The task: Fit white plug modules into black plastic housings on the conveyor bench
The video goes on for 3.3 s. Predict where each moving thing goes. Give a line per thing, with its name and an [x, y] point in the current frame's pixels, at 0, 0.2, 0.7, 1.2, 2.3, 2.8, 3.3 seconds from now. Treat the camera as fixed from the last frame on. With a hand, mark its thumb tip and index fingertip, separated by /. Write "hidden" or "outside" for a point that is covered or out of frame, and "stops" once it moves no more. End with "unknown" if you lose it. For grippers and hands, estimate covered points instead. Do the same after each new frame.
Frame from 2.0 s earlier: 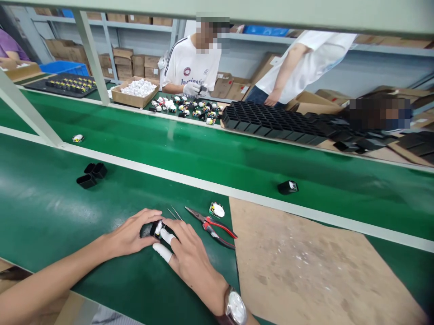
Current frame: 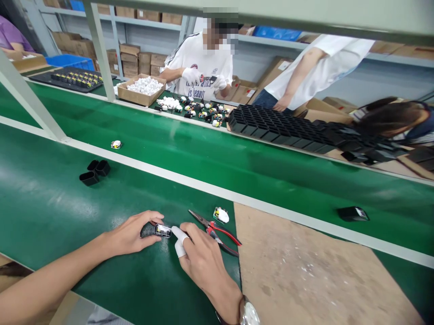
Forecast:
left hand: [157, 237]/[163, 217] [157, 237]/[163, 219] [157, 236]/[162, 217] [157, 234]/[164, 215] [168, 250]/[162, 224] [169, 251]/[161, 224] [163, 239]/[171, 225]
right hand: [187, 239]/[177, 242] [189, 242]/[180, 252] [189, 239]/[178, 240] [194, 237]/[184, 239] [191, 242]/[182, 247] stops

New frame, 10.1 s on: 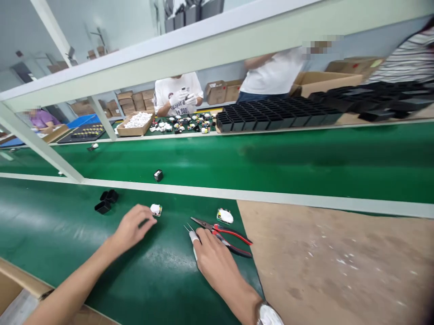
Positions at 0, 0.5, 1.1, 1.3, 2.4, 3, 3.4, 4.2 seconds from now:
white plug module: [156, 209] [156, 209] [160, 227] [169, 247] [171, 239] stops
black plastic housing: [102, 208] [104, 212] [133, 228] [138, 231] [150, 233] [155, 226] [154, 230] [152, 235]
left hand: [152, 220]/[151, 221] [110, 212]/[103, 200] [139, 227]/[144, 214] [146, 236]/[148, 219] [153, 244]/[156, 214] [160, 237]/[163, 221] [158, 234]/[159, 219] [159, 238]/[158, 215]
right hand: [204, 245]/[192, 238] [199, 245]/[187, 239] [164, 234]/[159, 228] [169, 255]/[168, 246] [182, 246]/[171, 230] stops

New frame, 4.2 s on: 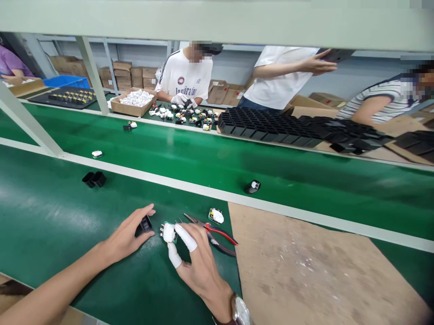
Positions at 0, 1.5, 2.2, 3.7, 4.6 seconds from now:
metal tweezers: [179, 221] [179, 221] [179, 221] [179, 221] [183, 230]
white plug module: [167, 232] [160, 234] [157, 233] [158, 242] [157, 238]
black plastic housing: [144, 226] [152, 234] [155, 236] [152, 241] [156, 240]
left hand: [150, 230]/[153, 206] [154, 240]/[158, 213] [152, 246]/[160, 213] [155, 248]/[161, 225] [157, 254]/[163, 222]
right hand: [178, 243]/[175, 225] [167, 245]/[165, 229] [175, 237]/[175, 225] [167, 251]/[159, 244] [192, 240]/[185, 234]

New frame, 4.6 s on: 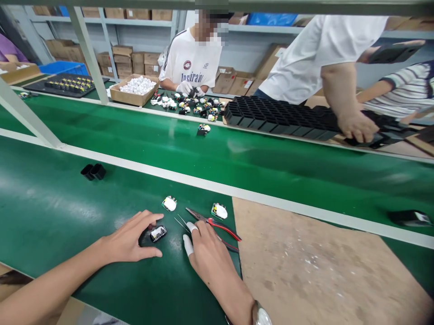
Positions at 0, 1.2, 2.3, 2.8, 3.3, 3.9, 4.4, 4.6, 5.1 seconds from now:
metal tweezers: [184, 225] [170, 229] [170, 234] [173, 234] [168, 234] [166, 233] [171, 231] [172, 230] [172, 226]
left hand: [157, 248]/[164, 216] [162, 244]/[161, 214] [157, 242]/[164, 214] [157, 243]/[165, 214] [157, 243]/[165, 214] [157, 243]/[163, 214] [155, 239]/[163, 215] [154, 233]/[159, 216] [154, 232]/[161, 218]
right hand: [194, 235]/[186, 228] [190, 249]/[181, 253] [190, 253]/[184, 263] [196, 248]/[188, 256] [184, 242]/[180, 254] [186, 245]/[183, 259] [189, 242]/[185, 253] [191, 241]/[186, 249] [191, 240]/[179, 236]

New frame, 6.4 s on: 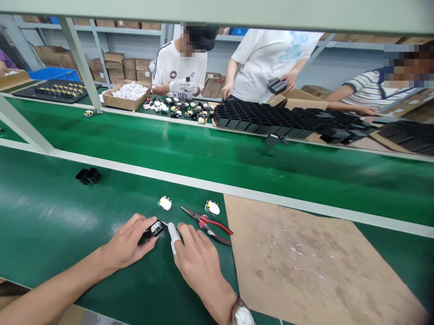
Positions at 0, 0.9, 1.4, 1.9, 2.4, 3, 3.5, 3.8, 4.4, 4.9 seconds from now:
metal tweezers: [167, 225] [169, 233] [166, 233] [174, 225] [188, 233] stops
white plug module: [156, 227] [159, 232] [158, 233] [159, 233] [160, 232] [136, 197] [165, 194] [148, 154] [177, 162] [177, 162]
black plastic housing: [152, 231] [152, 234] [151, 234] [153, 234] [156, 233] [133, 200] [160, 197] [146, 157] [176, 165] [176, 165]
left hand: [153, 235]/[158, 219] [153, 242]/[159, 218] [154, 242]/[160, 218] [154, 244]/[160, 224] [154, 245]/[162, 236] [128, 196]/[127, 194] [149, 191]/[142, 180] [142, 157]/[139, 149] [157, 218]/[161, 217] [157, 216]/[148, 229]
right hand: [183, 240]/[176, 245] [185, 245]/[183, 256] [185, 247]/[181, 258] [192, 238]/[183, 242] [172, 243]/[168, 237] [157, 254]/[151, 252] [143, 272]/[140, 246] [144, 272]/[140, 248] [147, 265]/[148, 257] [145, 268]/[148, 266]

